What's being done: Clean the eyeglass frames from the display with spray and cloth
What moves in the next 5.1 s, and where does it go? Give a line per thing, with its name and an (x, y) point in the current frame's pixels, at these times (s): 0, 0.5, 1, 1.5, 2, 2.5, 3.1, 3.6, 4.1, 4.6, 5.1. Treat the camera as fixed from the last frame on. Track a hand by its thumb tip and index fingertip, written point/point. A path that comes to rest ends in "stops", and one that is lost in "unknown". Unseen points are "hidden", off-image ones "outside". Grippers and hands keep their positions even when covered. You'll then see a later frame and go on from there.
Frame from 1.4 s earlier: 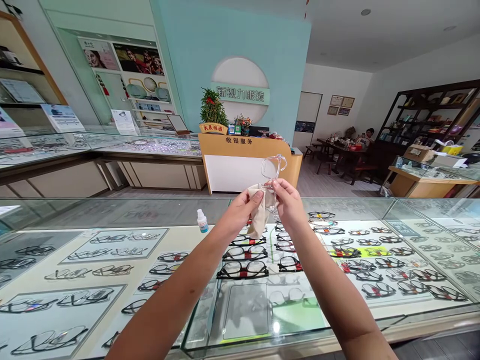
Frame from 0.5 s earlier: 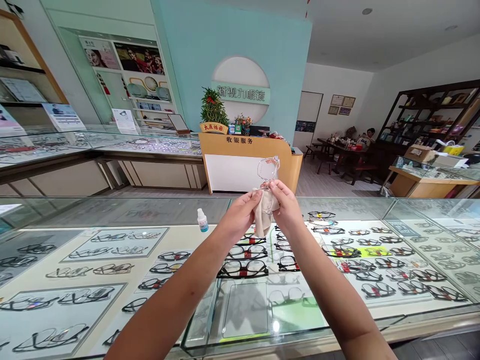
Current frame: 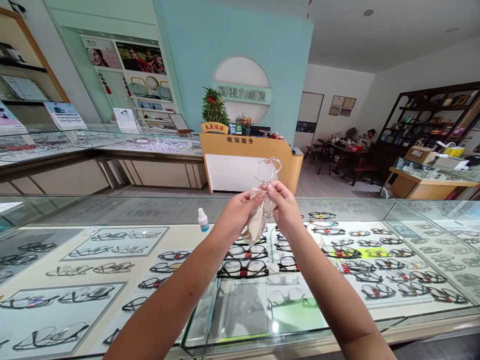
left hand: (267, 191)/(267, 197) (271, 201)/(267, 202) (267, 200)/(268, 197) (275, 203)/(276, 195) (273, 194)/(269, 202) (272, 204)/(271, 197) (272, 196)/(266, 203) (268, 193)/(268, 195) (272, 200)/(268, 198) (269, 192)/(267, 199) (268, 191)/(267, 198)
right hand: (268, 185)/(267, 190) (267, 186)/(267, 191) (279, 180)/(279, 186) (276, 181)/(276, 187) (270, 184)/(270, 191) (275, 182)/(274, 188) (269, 185)/(269, 192) stops

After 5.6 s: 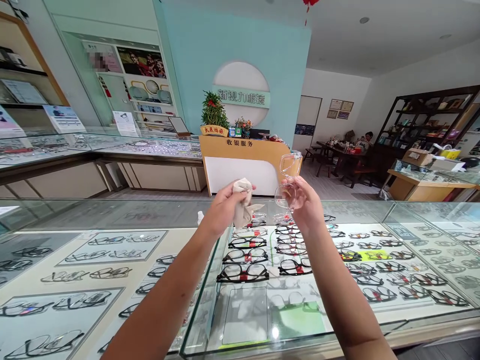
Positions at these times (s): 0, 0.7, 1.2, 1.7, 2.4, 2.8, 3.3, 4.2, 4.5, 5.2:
clear-framed eyeglasses: (287, 182) (271, 187) (263, 193) (259, 179) (258, 182) (258, 183) (259, 183) (260, 178) stops
beige cleaning cloth: (242, 201) (239, 193) (244, 196) (217, 187) (222, 194) (222, 195) (225, 197) (228, 191) (229, 195) (231, 198)
left hand: (252, 191)/(253, 191) (262, 201)/(249, 173) (268, 204)/(256, 180) (249, 188)/(230, 169) (256, 192)/(231, 173) (256, 193)/(230, 173) (257, 195)/(230, 172) (251, 188)/(233, 167) (253, 190)/(232, 168) (254, 191)/(229, 168)
right hand: (294, 178)/(292, 184) (279, 192)/(278, 196) (278, 194)/(276, 196) (281, 193)/(289, 169) (282, 193)/(283, 172) (282, 193)/(281, 173) (282, 194)/(281, 172) (279, 190)/(286, 168) (280, 190)/(287, 167) (282, 190)/(290, 164)

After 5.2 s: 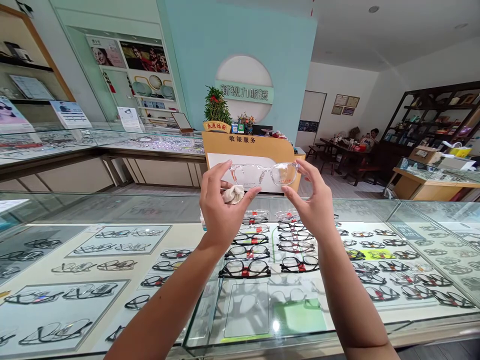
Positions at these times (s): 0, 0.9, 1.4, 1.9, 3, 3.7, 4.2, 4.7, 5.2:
clear-framed eyeglasses: (264, 174) (265, 178) (269, 180) (264, 186) (284, 187) (349, 230) (353, 246) (350, 237) (348, 248)
beige cleaning cloth: (233, 194) (232, 193) (235, 194) (242, 198) (239, 197) (242, 209) (241, 208) (242, 206) (241, 204)
left hand: (257, 188)/(231, 164) (258, 187)/(233, 162) (260, 189)/(238, 164) (265, 199)/(257, 168) (264, 196)/(249, 176) (268, 209)/(257, 186) (265, 208)/(255, 189) (264, 205)/(256, 187) (263, 204)/(256, 185)
right hand: (285, 187)/(295, 160) (301, 174)/(290, 171) (305, 176)/(284, 178) (282, 193)/(278, 190) (288, 191)/(286, 189) (351, 228)/(353, 228) (354, 235)/(359, 239) (348, 230)/(358, 237) (355, 234)/(358, 240)

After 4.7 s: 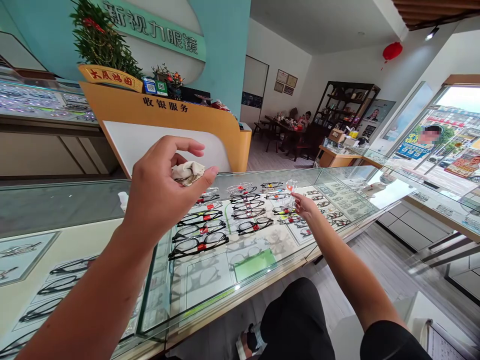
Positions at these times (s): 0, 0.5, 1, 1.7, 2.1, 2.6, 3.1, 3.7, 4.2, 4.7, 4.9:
beige cleaning cloth: (187, 173) (187, 171) (189, 171) (194, 172) (196, 176) (199, 180) (184, 173) (182, 175) (182, 169) (186, 166) (188, 168)
black-framed eyeglasses: (277, 196) (277, 196) (277, 196) (277, 196) (277, 196) (285, 184) (242, 156) (220, 173) (218, 170) (220, 160) (223, 157)
left hand: (215, 170)/(202, 152) (213, 169)/(202, 150) (213, 169)/(202, 152) (215, 169)/(208, 157) (218, 174)/(204, 185) (220, 178)/(202, 191) (210, 171)/(195, 182) (219, 194)/(218, 168) (219, 186)/(212, 159) (214, 165)/(209, 164) (216, 168)/(212, 165)
right hand: (289, 192)/(295, 196) (293, 194)/(295, 198) (290, 195)/(292, 198) (291, 186)/(292, 187) (283, 178)/(281, 182) (284, 171)/(286, 173) (243, 140)/(251, 153) (244, 167)/(248, 180) (233, 167)/(233, 176) (227, 159)/(228, 168) (230, 154)/(228, 162)

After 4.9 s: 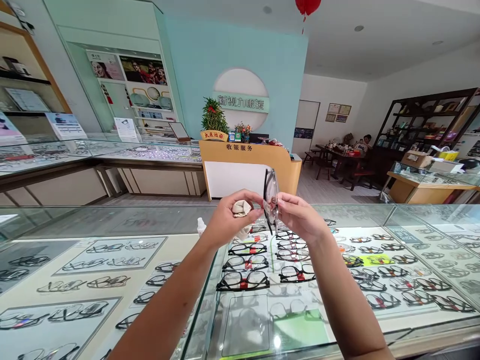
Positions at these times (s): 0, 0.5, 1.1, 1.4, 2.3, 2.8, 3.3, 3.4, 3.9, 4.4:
beige cleaning cloth: (241, 211) (241, 209) (195, 192) (249, 221) (265, 219) (190, 264) (157, 288) stops
black-framed eyeglasses: (271, 201) (272, 194) (274, 193) (277, 190) (294, 182) (295, 184) (280, 195) (280, 195) (284, 191) (273, 198)
small white spray bottle: (201, 226) (201, 226) (201, 226) (201, 226) (201, 226) (201, 226) (201, 226) (201, 226) (211, 217) (227, 198)
left hand: (264, 210)/(261, 206) (261, 206)/(258, 205) (229, 183)/(218, 178) (257, 210)/(265, 198) (272, 212)/(270, 214) (210, 241)/(216, 220) unknown
right hand: (277, 200)/(275, 206) (277, 196)/(275, 202) (281, 195)/(280, 202) (286, 192)/(287, 196) (297, 183)/(297, 187) (299, 183)/(296, 186) (286, 189)/(277, 189) (285, 189)/(276, 188) (288, 187)/(283, 191) (273, 196)/(275, 202)

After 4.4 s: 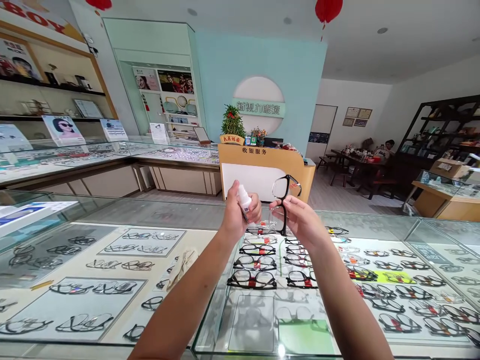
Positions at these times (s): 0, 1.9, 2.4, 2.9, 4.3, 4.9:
beige cleaning cloth: (182, 266) (182, 266) hidden hidden hidden (266, 205)
black-framed eyeglasses: (283, 202) (284, 200) (282, 200) (281, 202) (276, 209) (278, 206)
small white spray bottle: (245, 201) (240, 194) (227, 216) (226, 219) hidden (226, 212)
left hand: (238, 179)/(248, 212) (243, 200)/(243, 197) (233, 216)/(229, 216) (229, 222)/(223, 216) unknown
right hand: (283, 201)/(285, 206) (285, 196)/(284, 202) (282, 197)/(283, 203) (282, 199)/(282, 204) (275, 207)/(277, 213) (276, 205)/(276, 211)

